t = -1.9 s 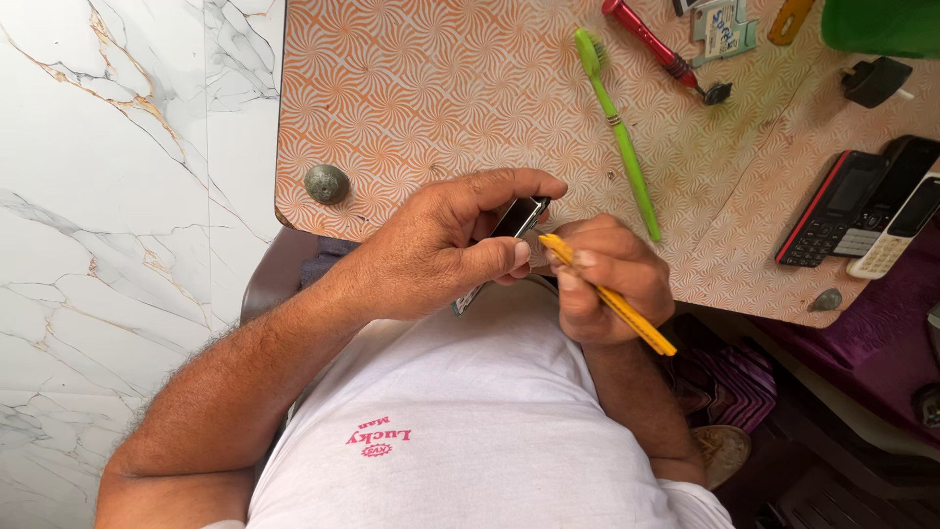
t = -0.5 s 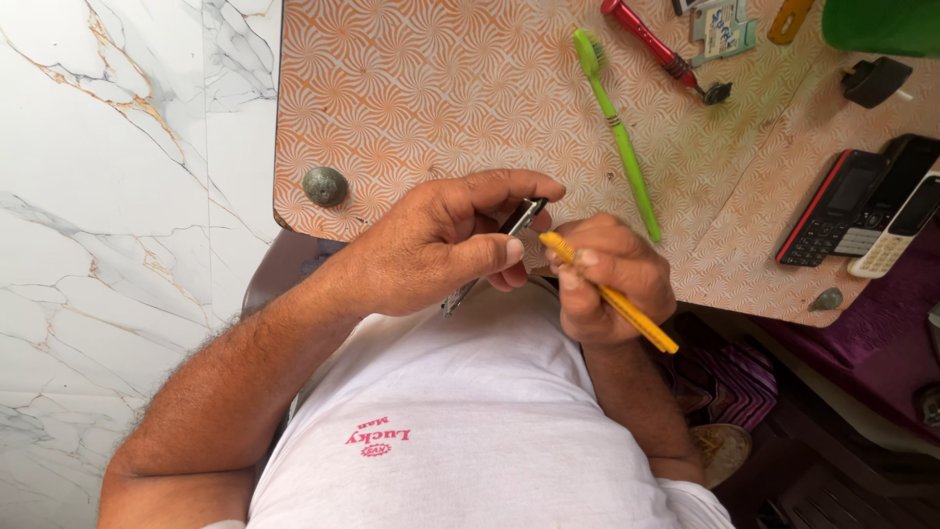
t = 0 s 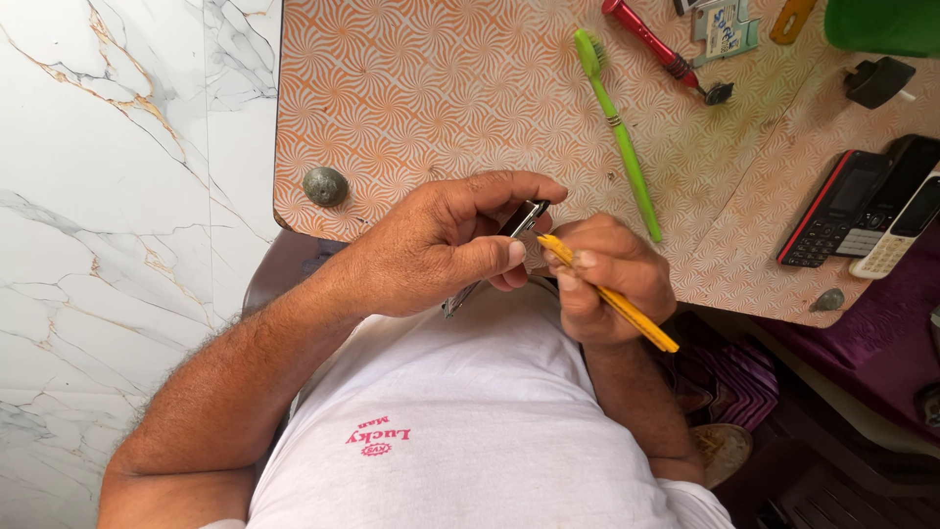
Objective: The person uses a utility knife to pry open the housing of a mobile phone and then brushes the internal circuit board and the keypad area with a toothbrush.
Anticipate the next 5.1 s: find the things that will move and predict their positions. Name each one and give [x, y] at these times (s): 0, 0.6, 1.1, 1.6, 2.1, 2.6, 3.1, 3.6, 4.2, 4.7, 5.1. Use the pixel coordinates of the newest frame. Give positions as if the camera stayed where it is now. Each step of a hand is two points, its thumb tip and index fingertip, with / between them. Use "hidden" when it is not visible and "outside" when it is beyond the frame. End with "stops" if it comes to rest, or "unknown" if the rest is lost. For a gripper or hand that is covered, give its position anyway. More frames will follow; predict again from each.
left hand: [518, 246]/[557, 191] [516, 246]/[557, 189] [517, 249]/[555, 191] [518, 257]/[554, 190] [519, 249]/[556, 186] [517, 253]/[551, 186] [503, 249]/[539, 167] [502, 249]/[534, 174] [502, 250]/[534, 179] [512, 247]/[543, 175] [532, 238]/[557, 182]

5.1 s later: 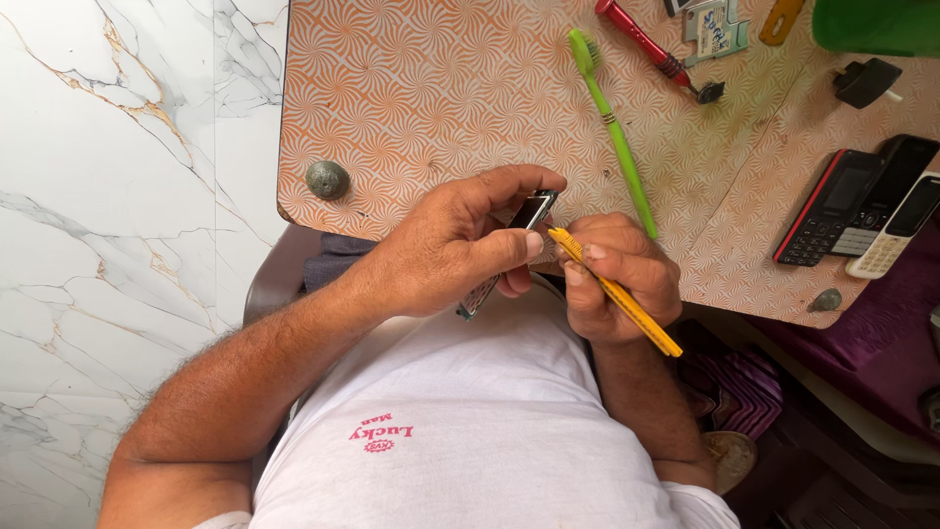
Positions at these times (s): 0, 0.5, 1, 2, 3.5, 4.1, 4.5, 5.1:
yellow utility knife: [613, 289] [612, 289] [615, 289] [602, 287] [725, 289] [755, 265] [582, 299] [638, 224]
phone circuit board with screen: [510, 248] [513, 255] [492, 259] [501, 261] [530, 266] [512, 178] [513, 151] [473, 121]
left hand: [535, 235]/[561, 182] [530, 231]/[563, 189] [502, 212]/[564, 211] [506, 257]/[548, 259] [380, 172]/[523, 233] [489, 172]/[534, 193] [494, 135]/[526, 171] [446, 116]/[485, 138]
right hand: [574, 263]/[596, 252] [575, 260]/[595, 251] [574, 264]/[598, 253] [569, 264]/[582, 256] [625, 267]/[664, 244] [725, 325]/[711, 270] [544, 272]/[562, 263] [612, 213]/[625, 183]

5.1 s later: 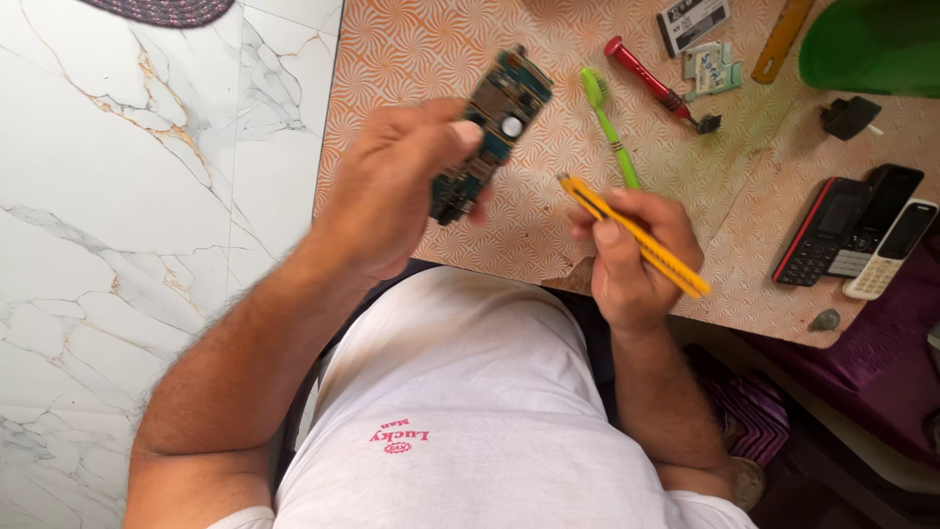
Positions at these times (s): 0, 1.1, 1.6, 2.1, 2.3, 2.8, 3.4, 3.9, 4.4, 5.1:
yellow utility knife: [634, 234] [588, 288] [591, 281] [617, 274] [619, 248] [649, 172] [583, 263] [577, 252] stops
phone circuit board with screen: [489, 137] [549, 161] [546, 161] [544, 135] [527, 111] [544, 127] [532, 138] stops
left hand: [466, 131]/[498, 152] [531, 158]/[576, 145] [530, 156]/[571, 150] [531, 153]/[533, 139] [515, 131]/[513, 109] [534, 130]/[528, 103] [485, 196]/[483, 158] [476, 197]/[473, 170] [480, 200]/[476, 169] [484, 196]/[474, 174]
right hand: [611, 224]/[621, 197] [555, 255]/[572, 252] [559, 254]/[577, 248] [586, 245]/[611, 235] [585, 218]/[602, 210] [616, 151]/[638, 129] [566, 240]/[570, 219] [550, 232]/[566, 225] stops

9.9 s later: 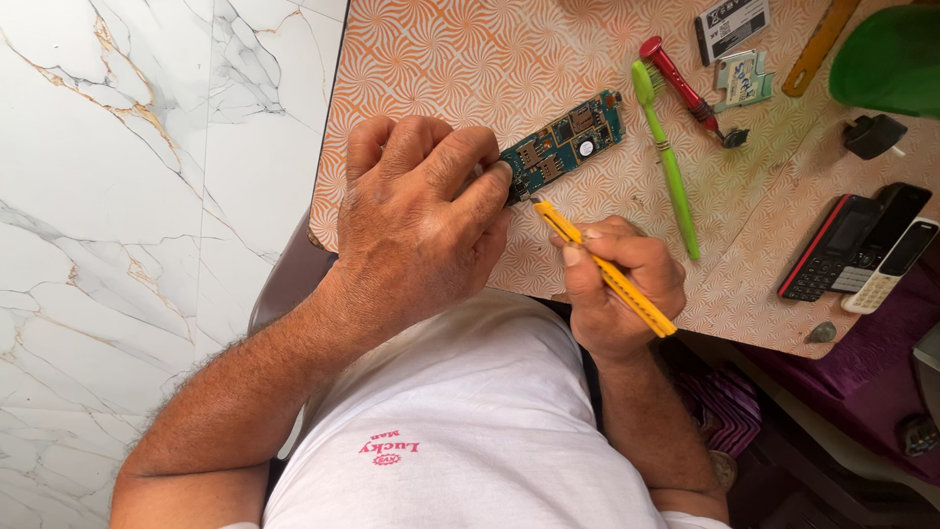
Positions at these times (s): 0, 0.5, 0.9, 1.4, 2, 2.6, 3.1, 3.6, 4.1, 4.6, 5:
yellow utility knife: [604, 267] [606, 269] [624, 288] [636, 277] [639, 276] [614, 294] [675, 279] [686, 319] [642, 315] [641, 301] [636, 299]
phone circuit board with screen: [558, 147] [558, 147] [560, 157] [556, 160] [550, 130] [551, 178] [572, 220] [543, 198] [537, 220] stops
left hand: [496, 208]/[504, 174] [435, 181]/[466, 140] [497, 209]/[506, 167] [509, 215]/[513, 130] [508, 188]/[507, 145] [495, 193]/[504, 139] [533, 221]/[548, 185] [549, 154]/[578, 108] [533, 248]/[620, 137] [532, 248]/[610, 177] [551, 242]/[605, 183]
right hand: [574, 245]/[596, 241] [577, 242]/[598, 241] [597, 259]/[623, 254] [612, 250]/[637, 247] [615, 253]/[638, 246] [587, 270]/[615, 265] [602, 250]/[656, 239] [675, 344]/[674, 261] [621, 296]/[646, 282] [615, 278]/[643, 270] [612, 273]/[636, 268]

